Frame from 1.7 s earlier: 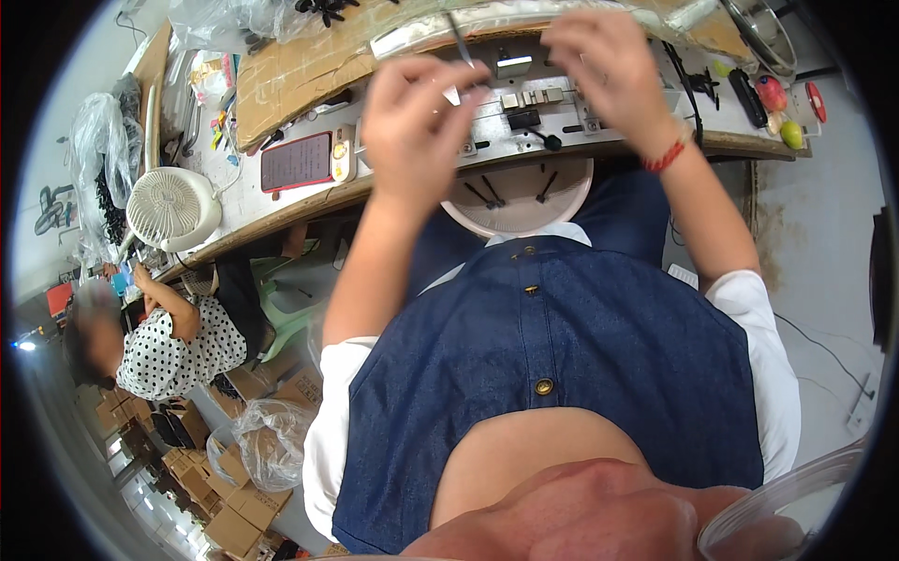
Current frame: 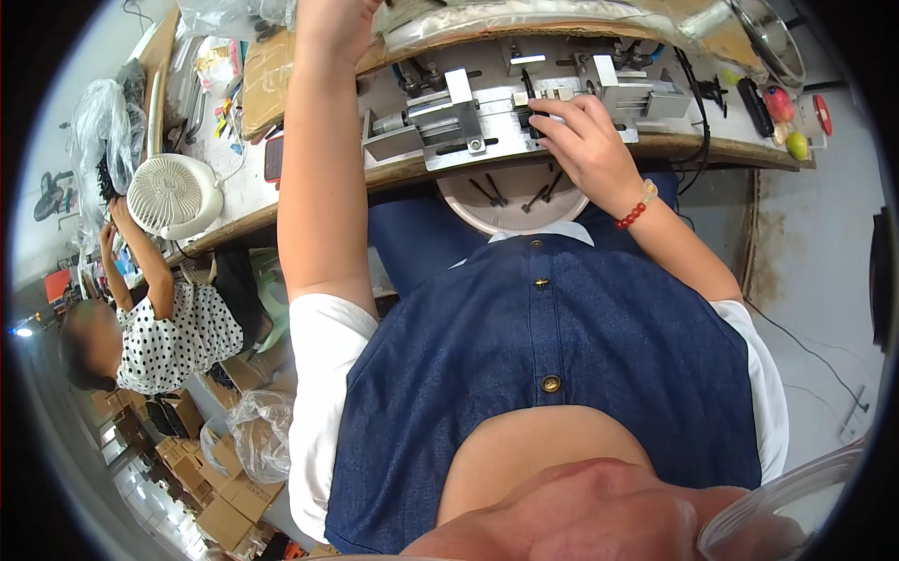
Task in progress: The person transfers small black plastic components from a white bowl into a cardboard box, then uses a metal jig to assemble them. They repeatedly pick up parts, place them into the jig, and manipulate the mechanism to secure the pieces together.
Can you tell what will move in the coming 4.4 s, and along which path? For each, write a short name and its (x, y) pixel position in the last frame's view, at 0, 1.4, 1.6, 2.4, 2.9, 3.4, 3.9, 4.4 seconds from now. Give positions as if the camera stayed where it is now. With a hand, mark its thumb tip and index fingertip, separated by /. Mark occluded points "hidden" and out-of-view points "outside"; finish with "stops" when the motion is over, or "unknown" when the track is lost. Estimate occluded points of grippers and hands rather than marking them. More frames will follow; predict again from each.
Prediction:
black plastic wand with cap: hidden hidden outside (537, 100) (530, 90) hidden hidden hidden
left hand: outside outside outside (547, 143)/(548, 122) (548, 137)/(549, 110) outside outside (525, 125)/(530, 104)
right hand: (547, 140)/(538, 123) (550, 141)/(543, 127) (548, 138)/(546, 124) outside (612, 12)/outside (556, 148)/(551, 130) (553, 140)/(544, 125) outside

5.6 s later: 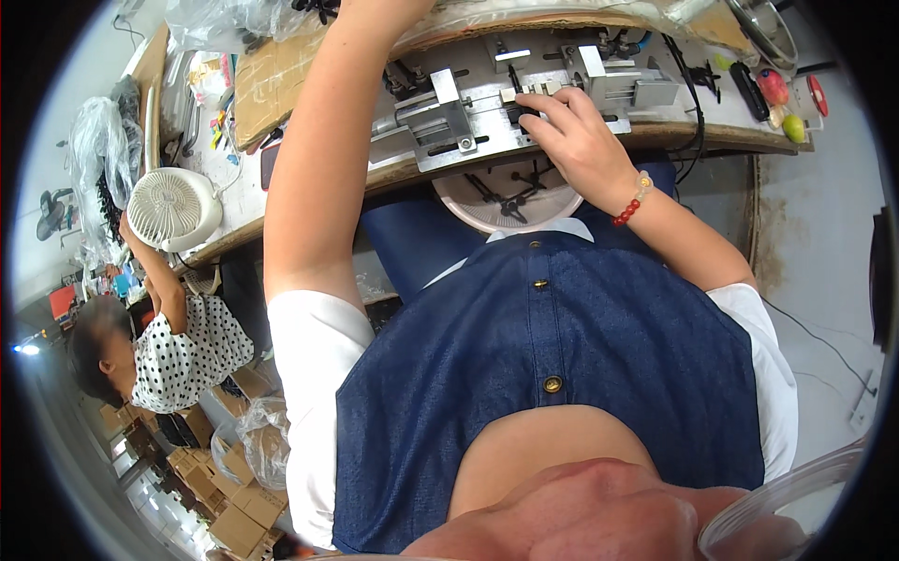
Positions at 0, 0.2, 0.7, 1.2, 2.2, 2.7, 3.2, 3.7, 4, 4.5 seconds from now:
black plastic wand with cap: (517, 87) (523, 118) hidden hidden hidden hidden hidden hidden hidden hidden
black plastic wand with cap: hidden hidden hidden hidden hidden hidden (538, 95) (521, 87) hidden hidden
left hand: outside outside (505, 118)/(514, 91) (531, 135)/(536, 116) (478, 6)/outside (532, 135)/(539, 116) outside outside (515, 125)/(514, 104) (533, 134)/(536, 105)
right hand: (541, 136)/(528, 120) (541, 85)/(537, 66) outside outside (544, 77)/(544, 57) outside (550, 136)/(543, 115) (538, 137)/(528, 120) (560, 6)/outside outside

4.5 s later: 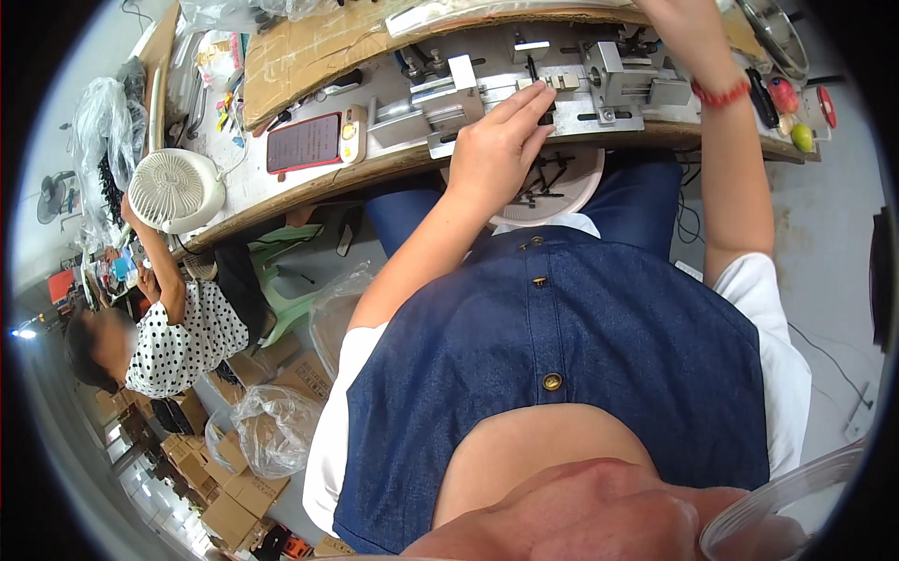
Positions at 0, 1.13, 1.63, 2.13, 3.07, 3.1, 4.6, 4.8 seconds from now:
black plastic wand with cap: hidden (501, 25) (538, 76) hidden hidden hidden hidden hidden
black plastic wand with cap: hidden hidden hidden hidden outside outside (536, 73) hidden
black plastic wand with cap: hidden hidden hidden hidden hidden hidden (593, 79) (561, 89)
left hand: (550, 126)/(555, 96) (514, 67)/(513, 40) (552, 126)/(556, 103) outside outside outside (550, 130)/(552, 103) (475, 43)/(479, 22)
right hand: outside outside outside (570, 137)/(564, 116) outside outside (597, 109)/(596, 84) (572, 132)/(570, 111)

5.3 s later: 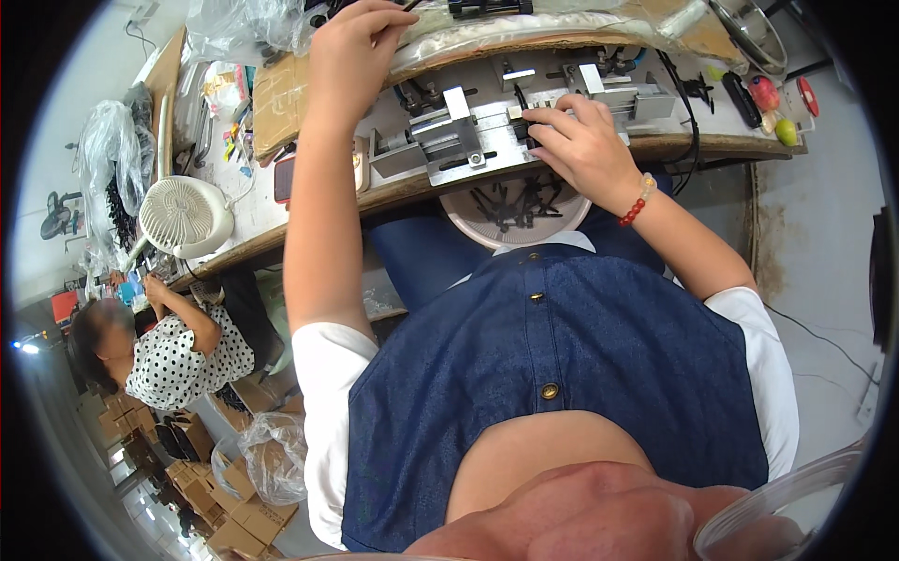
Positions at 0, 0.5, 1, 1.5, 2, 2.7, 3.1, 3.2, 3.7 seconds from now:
black plastic wand with cap: (523, 104) (522, 103) (530, 124) hidden hidden hidden hidden hidden hidden
black plastic wand with cap: (407, 7) (450, 49) (513, 117) (522, 123) (524, 103) hidden hidden hidden hidden
black plastic wand with cap: hidden hidden hidden hidden hidden (538, 116) (521, 102) (524, 101) hidden
left hand: (406, 29)/(413, 14) (463, 92)/(465, 60) (527, 158)/(524, 136) (533, 164)/(532, 144) (539, 149)/(539, 132) (503, 27)/(504, 12) (513, 3)/(489, 0) outside (527, 149)/(531, 129)
right hand: (545, 148)/(540, 137) (544, 148)/(536, 134) (546, 126)/(548, 106) outside outside (552, 152)/(548, 134) (546, 150)/(537, 136) (540, 147)/(535, 131) outside

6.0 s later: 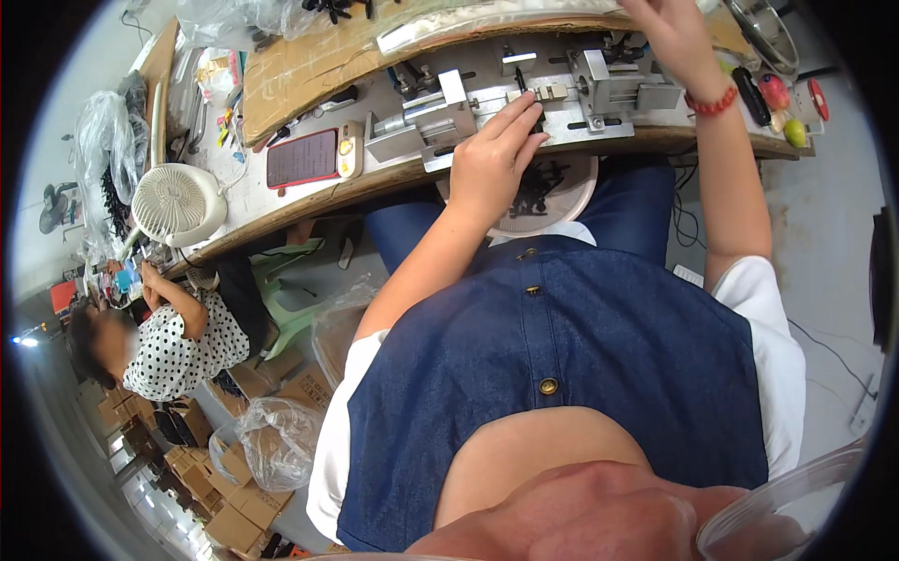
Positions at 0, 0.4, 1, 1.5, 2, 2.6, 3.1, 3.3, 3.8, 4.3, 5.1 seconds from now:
black plastic wand with cap: hidden hidden hidden (522, 106) (527, 83) hidden hidden hidden hidden hidden hidden
black plastic wand with cap: hidden hidden hidden hidden outside (526, 99) (526, 90) (529, 136) hidden hidden hidden
black plastic wand with cap: hidden hidden hidden hidden hidden hidden hidden hidden (524, 104) (524, 86) hidden
black plastic wand with cap: hidden hidden hidden hidden hidden hidden hidden hidden hidden (584, 4) (523, 91)
left hand: (545, 135)/(543, 111) outside outside (525, 141)/(531, 122) (540, 135)/(544, 111) outside outside outside (533, 141)/(533, 123) (542, 137)/(543, 110) outside
right hand: outside (553, 141)/(547, 122) (543, 134)/(537, 116) outside outside (545, 140)/(541, 123) (543, 136)/(540, 112) (558, 14)/outside outside (591, 25)/outside (550, 138)/(537, 125)

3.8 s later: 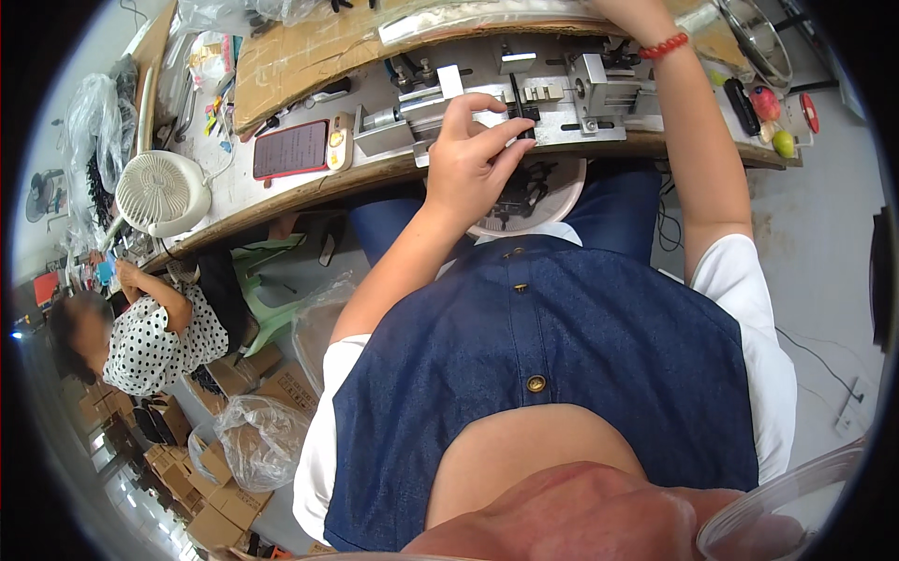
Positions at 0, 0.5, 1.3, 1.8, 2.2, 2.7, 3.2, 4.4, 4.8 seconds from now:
black plastic wand with cap: hidden (587, 7) (518, 89) hidden hidden hidden hidden hidden hidden
left hand: (525, 139)/(527, 121) (534, 136)/(537, 109) outside outside outside outside outside outside outside
right hand: outside (593, 27)/(591, 3) (543, 137)/(530, 124) (673, 178)/(678, 165) (650, 288)/(649, 286) (631, 295)/(629, 293) (628, 284)/(625, 283) outside outside

